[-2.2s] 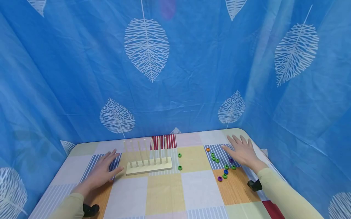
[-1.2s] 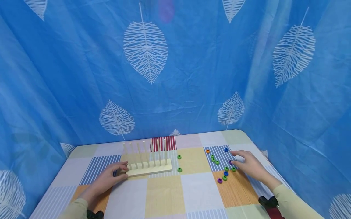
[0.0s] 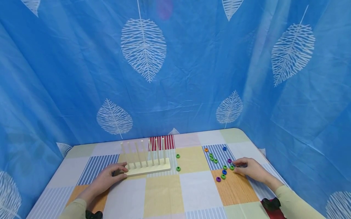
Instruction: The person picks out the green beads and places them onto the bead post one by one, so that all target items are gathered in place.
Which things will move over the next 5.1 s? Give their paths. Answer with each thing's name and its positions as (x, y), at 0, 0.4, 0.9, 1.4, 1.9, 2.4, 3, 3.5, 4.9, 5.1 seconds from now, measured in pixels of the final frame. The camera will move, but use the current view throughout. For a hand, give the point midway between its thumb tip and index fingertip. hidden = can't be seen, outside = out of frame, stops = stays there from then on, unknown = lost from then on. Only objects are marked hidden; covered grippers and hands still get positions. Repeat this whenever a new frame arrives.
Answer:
green bead: (232, 167) (232, 167) (232, 167) (232, 167) (232, 167) (232, 167) (235, 162) (222, 145) (157, 129) (150, 128)
right hand: (234, 168) (233, 169) (233, 169) (233, 168) (233, 169) (233, 169) (235, 163) (223, 147) (158, 130) (151, 129)

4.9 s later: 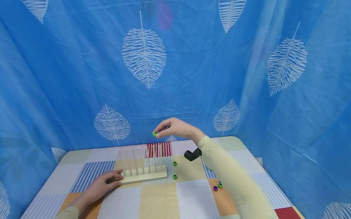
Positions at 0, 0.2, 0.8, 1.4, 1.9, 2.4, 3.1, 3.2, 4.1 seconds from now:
green bead: (155, 134) (148, 133) (133, 137) (121, 143) (118, 147) (117, 147) (118, 148) (118, 148) (125, 174)
right hand: (156, 135) (149, 134) (134, 137) (122, 143) (118, 147) (117, 147) (119, 148) (119, 148) (122, 142)

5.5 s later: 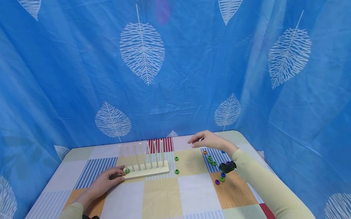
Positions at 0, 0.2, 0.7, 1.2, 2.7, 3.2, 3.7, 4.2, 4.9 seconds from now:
right hand: (191, 145) (189, 149) (181, 155) (178, 159) stops

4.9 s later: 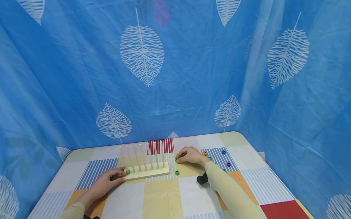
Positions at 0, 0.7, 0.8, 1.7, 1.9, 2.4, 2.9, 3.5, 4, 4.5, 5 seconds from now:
green bead: (177, 160) (178, 153) (178, 150) (173, 135) (170, 133) (163, 130) (153, 132) (143, 133) (136, 136) (130, 138) (125, 140)
right hand: (177, 161) (179, 154) (179, 152) (174, 135) (171, 134) (163, 132) (153, 132) (144, 135) (137, 137) (130, 140) (125, 141)

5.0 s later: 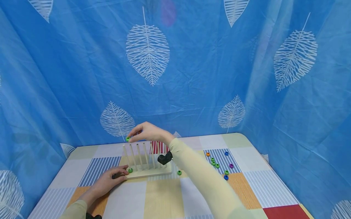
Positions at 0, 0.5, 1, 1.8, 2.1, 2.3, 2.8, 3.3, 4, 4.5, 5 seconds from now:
green bead: (128, 139) (124, 142) (123, 144) (123, 145) (130, 168) stops
right hand: (128, 140) (124, 143) (123, 144) (123, 145) (124, 143) (126, 140) (142, 137) (163, 142) (176, 156) (179, 164) (181, 168)

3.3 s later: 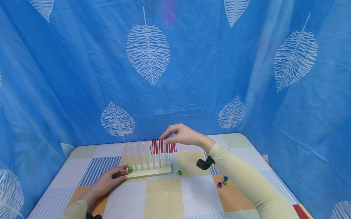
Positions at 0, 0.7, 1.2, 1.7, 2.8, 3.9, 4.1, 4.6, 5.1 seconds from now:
right hand: (163, 142) (176, 156) (179, 164) (181, 168) (181, 173) stops

